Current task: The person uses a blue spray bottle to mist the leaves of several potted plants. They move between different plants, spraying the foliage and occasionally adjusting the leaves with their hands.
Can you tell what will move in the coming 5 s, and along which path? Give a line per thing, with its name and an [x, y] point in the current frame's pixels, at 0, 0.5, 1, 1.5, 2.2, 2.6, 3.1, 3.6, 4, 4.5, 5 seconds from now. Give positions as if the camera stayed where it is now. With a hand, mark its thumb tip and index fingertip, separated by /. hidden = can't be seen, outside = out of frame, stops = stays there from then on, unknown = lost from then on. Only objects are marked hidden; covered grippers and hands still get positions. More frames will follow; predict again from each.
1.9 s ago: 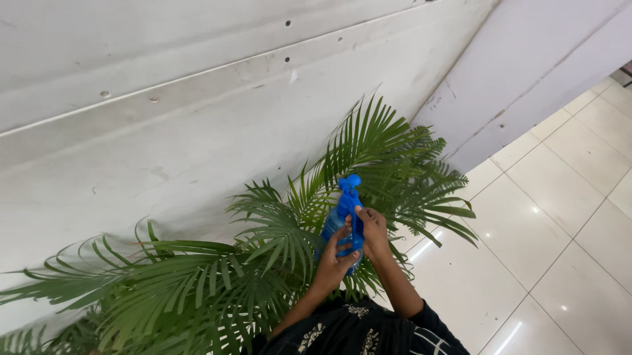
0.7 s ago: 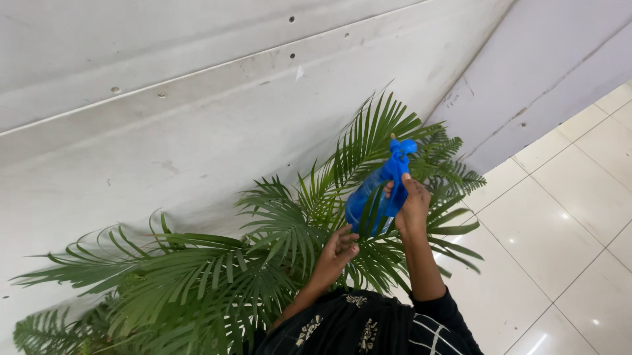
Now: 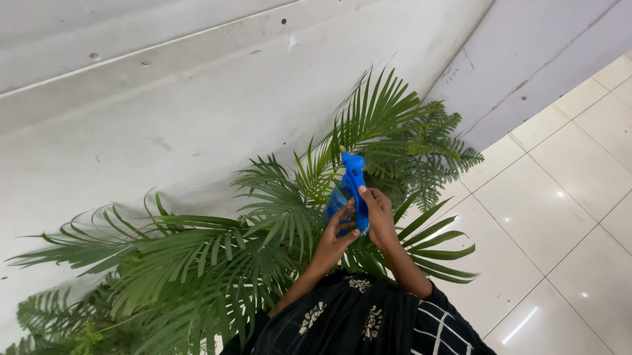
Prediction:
blue spray bottle: [348, 195] [341, 156] [340, 202] [329, 208] [327, 245] [354, 255] [373, 284] [374, 306] [363, 308] [325, 308] [300, 328]
left hand: [358, 232]/[348, 207] [338, 216]/[329, 197] [347, 230]/[337, 208] [345, 229]/[336, 214] [343, 252]/[338, 250] [369, 264]/[362, 255] [388, 291]/[378, 279] [389, 310]/[380, 296] [371, 309]/[368, 303] [333, 313]/[333, 306] [263, 306]/[244, 313]
right hand: [362, 188]/[356, 193] [374, 168]/[363, 163] [354, 190]/[349, 194] [344, 206]/[341, 213] [335, 238]/[336, 247] [365, 249]/[363, 256] [384, 278]/[383, 286] [383, 295]/[381, 301] [363, 302]/[364, 305] [330, 305]/[330, 308] [304, 318]/[306, 319]

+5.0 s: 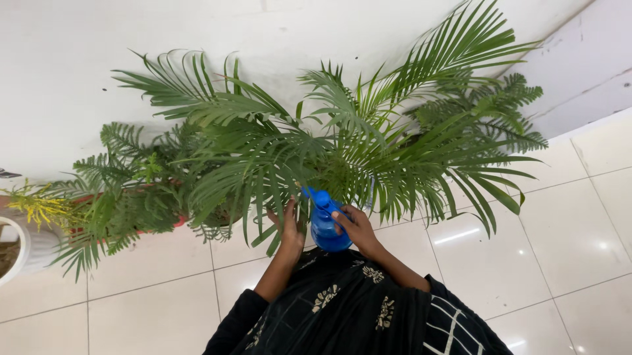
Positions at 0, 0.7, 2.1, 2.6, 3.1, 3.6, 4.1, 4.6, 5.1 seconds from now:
blue spray bottle: [328, 222] [313, 189] [352, 198] [370, 211] [439, 208] [476, 216] [500, 190] [519, 153] [524, 149]
left hand: [293, 201]/[271, 205] [249, 167]/[217, 158] [298, 172]/[257, 144] [363, 200]/[351, 160] [428, 222]/[422, 202] [464, 226]/[457, 206] [483, 187]/[478, 175] [477, 149]/[468, 143] [468, 126]/[442, 115]
right hand: [334, 214]/[334, 218] [324, 176]/[323, 183] [365, 186]/[362, 189] [387, 199]/[380, 206] [454, 199]/[447, 203] [502, 205]/[489, 213] [528, 185]/[517, 186] [546, 148]/[531, 154] [544, 144]/[533, 153]

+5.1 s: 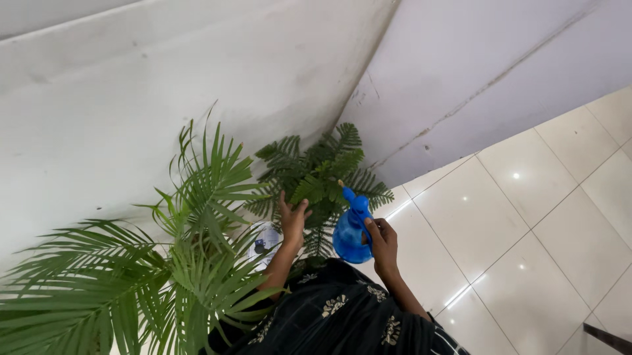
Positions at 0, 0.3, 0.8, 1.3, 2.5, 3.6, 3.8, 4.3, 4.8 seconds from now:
blue spray bottle: [354, 229] [359, 216] [356, 209] [369, 209] [355, 228] [379, 225] [377, 225] [376, 220] [384, 232]
left hand: [305, 200]/[281, 191] [303, 193]/[292, 180] [308, 196]/[301, 185] [308, 207]/[298, 197] [308, 213]/[295, 203] [405, 221]/[386, 186] [398, 228]/[378, 193] [400, 250]/[374, 216] [393, 234]/[376, 229]
right hand: [369, 219]/[365, 228] [372, 206]/[370, 214] [367, 188]/[366, 199] [382, 185]/[378, 197] [358, 212]/[358, 219] [377, 210]/[375, 216] [380, 216]/[373, 213] [387, 212]/[382, 216] [391, 225]/[386, 229]

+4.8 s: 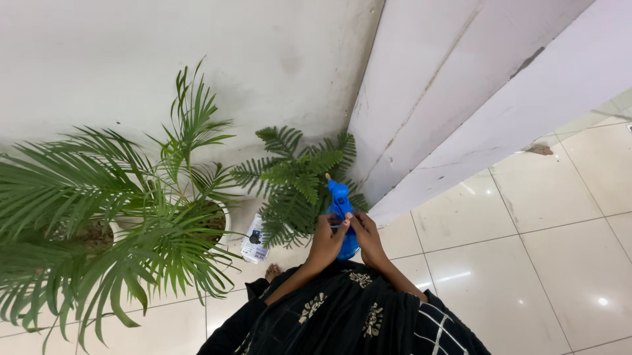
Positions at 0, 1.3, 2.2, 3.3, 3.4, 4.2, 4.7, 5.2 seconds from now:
blue spray bottle: [342, 219] [337, 225] [297, 203] [280, 198] [282, 198] [299, 197] [315, 203] [326, 205]
left hand: [348, 221]/[337, 216] [339, 221]/[343, 226] [302, 200]/[307, 209] [282, 190]/[291, 201] [284, 189]/[292, 201] [307, 196]/[307, 206] [320, 200]/[322, 209] [332, 201]/[332, 211]
right hand: [350, 214]/[346, 218] [343, 219]/[337, 223] [303, 197]/[303, 206] [284, 187]/[284, 193] [287, 187]/[286, 194] [306, 192]/[304, 195] [321, 198]/[319, 202] [333, 197]/[330, 203]

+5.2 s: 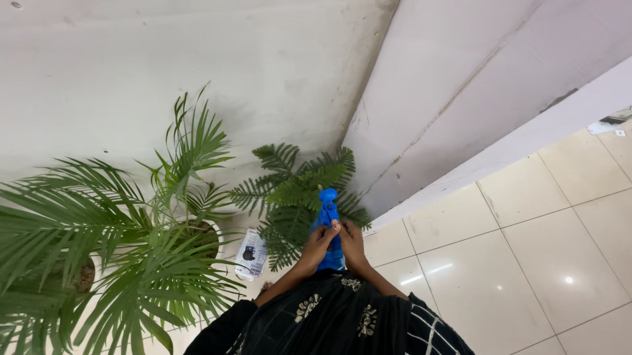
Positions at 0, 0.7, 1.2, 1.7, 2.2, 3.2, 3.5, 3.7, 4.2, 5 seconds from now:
blue spray bottle: [329, 230] [350, 225] [350, 231] [349, 247] [349, 247] [331, 254] [312, 252] [305, 258] [294, 266] [310, 264]
left hand: [335, 226]/[335, 235] [357, 211]/[356, 220] [357, 223]/[355, 233] [353, 234]/[353, 241] [353, 236]/[355, 244] [333, 244]/[336, 252] [316, 243]/[319, 250] [308, 247]/[313, 256] [297, 257]/[304, 262] [315, 254]/[322, 259]
right hand: [335, 222]/[332, 227] [359, 208]/[355, 215] [357, 219]/[353, 222] [350, 234]/[347, 240] [354, 233]/[349, 239] [335, 241]/[332, 249] [317, 241]/[316, 246] [309, 246]/[306, 253] [299, 256]/[296, 261] [315, 254]/[312, 259]

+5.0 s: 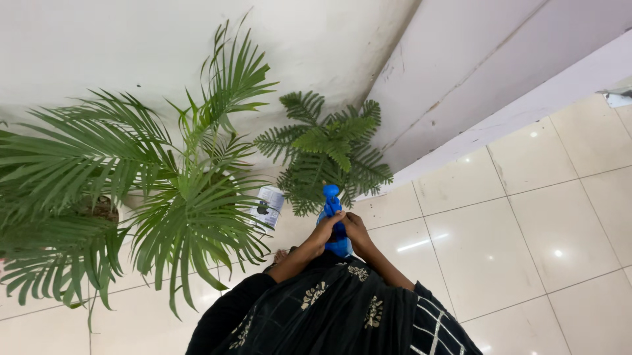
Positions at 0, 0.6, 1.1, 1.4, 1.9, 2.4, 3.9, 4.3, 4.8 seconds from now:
blue spray bottle: [335, 222] [353, 218] [377, 220] [378, 220] [352, 220] [340, 230] [350, 232] [350, 230] [357, 228]
left hand: [342, 212]/[346, 218] [359, 210]/[358, 219] [384, 212]/[381, 218] [385, 212]/[385, 218] [354, 213]/[356, 215] [341, 222]/[346, 224] [351, 222]/[352, 222] [354, 220]/[355, 223] [362, 218]/[364, 224]
right hand: [340, 213]/[335, 218] [359, 208]/[354, 211] [381, 209]/[375, 215] [384, 212]/[379, 214] [354, 212]/[350, 213] [340, 221]/[336, 225] [350, 221]/[347, 227] [351, 220]/[346, 222] [358, 218]/[353, 221]

